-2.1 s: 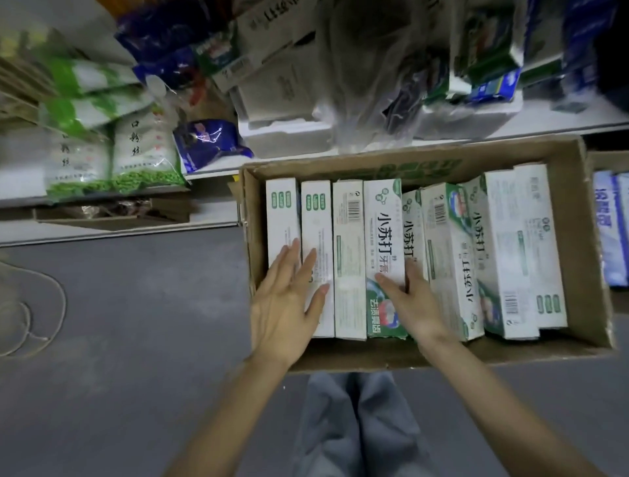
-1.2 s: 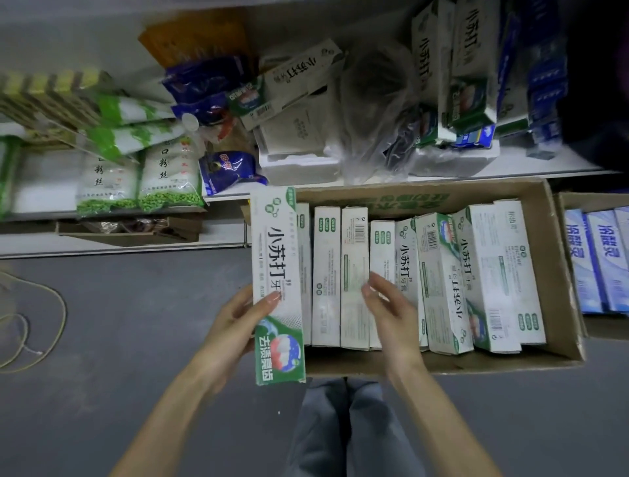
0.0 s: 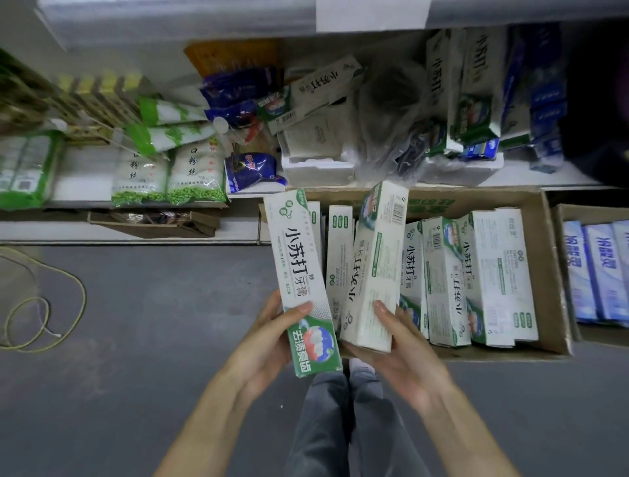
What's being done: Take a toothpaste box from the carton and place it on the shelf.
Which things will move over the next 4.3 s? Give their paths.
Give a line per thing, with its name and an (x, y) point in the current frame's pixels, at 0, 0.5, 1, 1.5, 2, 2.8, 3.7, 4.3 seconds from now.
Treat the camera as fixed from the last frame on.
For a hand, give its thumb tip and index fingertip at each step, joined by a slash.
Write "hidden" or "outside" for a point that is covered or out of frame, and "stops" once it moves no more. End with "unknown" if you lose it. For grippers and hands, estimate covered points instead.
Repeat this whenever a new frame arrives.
white and green toothpaste box: (302, 281) (332, 297) hidden hidden hidden hidden hidden hidden
white and green toothpaste box: (375, 266) (425, 231) hidden hidden hidden hidden hidden hidden
left hand: (312, 312)/(311, 286) (353, 348)/(360, 320) unknown
right hand: (370, 308)/(360, 295) (456, 338)/(407, 288) unknown

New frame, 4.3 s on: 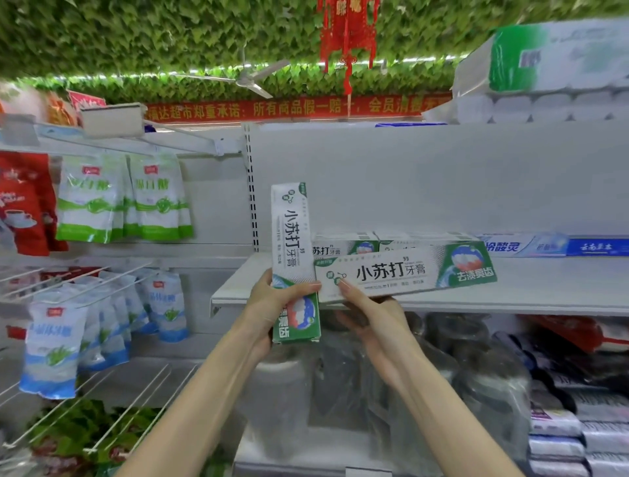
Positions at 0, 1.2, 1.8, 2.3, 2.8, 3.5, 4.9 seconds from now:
white and green toothpaste box: (294, 262) (281, 229) (262, 229) (253, 226) (251, 228) (251, 227) (436, 260)
white and green toothpaste box: (405, 270) (366, 235) (341, 271) (335, 258) stops
left hand: (322, 289)/(307, 270) (298, 244)/(297, 238) (277, 243)/(270, 235) (268, 237)/(251, 231) (267, 236)/(252, 230) (266, 238)/(251, 229) (398, 252)/(381, 228)
right hand: (338, 286)/(341, 271) (377, 235)/(431, 232) (376, 271)/(382, 249) (361, 263)/(371, 245) (357, 259)/(370, 238) (360, 257)/(374, 235) (472, 262)/(480, 240)

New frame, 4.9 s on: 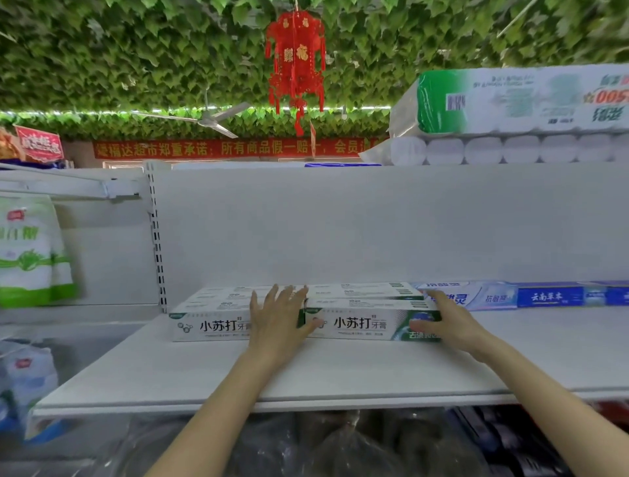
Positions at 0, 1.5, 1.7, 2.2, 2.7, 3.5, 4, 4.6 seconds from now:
left hand: (322, 317)/(305, 284) (361, 355)/(343, 315) (373, 425)/(357, 362) outside outside outside outside outside
right hand: (410, 326)/(419, 296) (386, 359)/(399, 301) (388, 437)/(395, 355) outside outside outside outside outside

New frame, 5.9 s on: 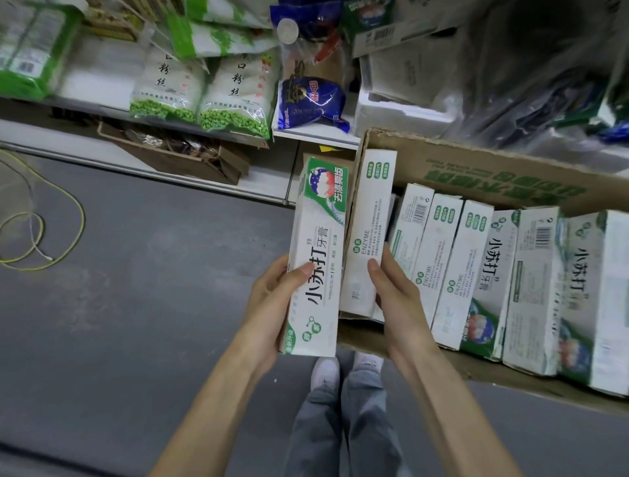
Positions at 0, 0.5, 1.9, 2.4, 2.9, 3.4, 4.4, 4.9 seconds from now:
white and green toothpaste box: (316, 256) (329, 253) hidden hidden hidden hidden hidden hidden
right hand: (367, 262)/(377, 239) (374, 265)/(376, 257) unknown

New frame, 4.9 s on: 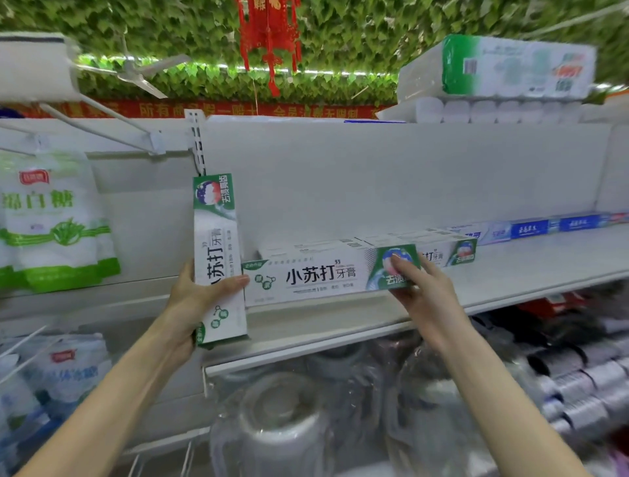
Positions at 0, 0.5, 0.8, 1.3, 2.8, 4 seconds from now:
white and green toothpaste box: (219, 260) (234, 263) (220, 262) (310, 246) (483, 258) (490, 257)
white and green toothpaste box: (331, 275) (345, 289) (333, 284) (351, 280) stops
left hand: (249, 284)/(228, 257) (263, 278)/(230, 252) (247, 273)/(225, 252) (317, 242)/(304, 237) (448, 262)/(388, 244) (469, 243)/(423, 230)
right hand: (392, 259)/(391, 252) (389, 282)/(391, 259) (373, 273)/(379, 252) (398, 245)/(391, 239) (499, 255)/(503, 238) (511, 266)/(521, 236)

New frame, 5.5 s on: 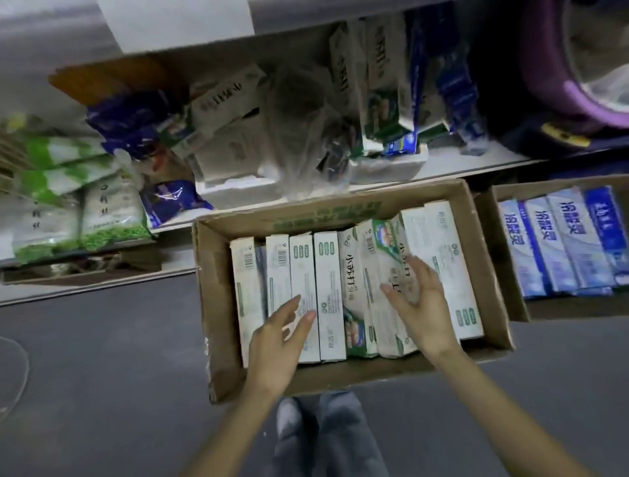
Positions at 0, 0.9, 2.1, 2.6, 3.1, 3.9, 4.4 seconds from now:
white and green toothpaste box: (386, 287) (392, 287) (336, 295) (341, 299) (338, 304) hidden hidden
white and green toothpaste box: (355, 292) (355, 292) (373, 285) (372, 292) (366, 284) hidden hidden
left hand: (312, 313)/(301, 294) (382, 233)/(357, 216) (302, 256)/(292, 238) (331, 232)/(315, 247) (316, 249)/(303, 260) unknown
right hand: (383, 284)/(407, 254) (416, 283)/(444, 261) (383, 278)/(379, 263) (387, 322)/(392, 307) (387, 329)/(396, 299) unknown

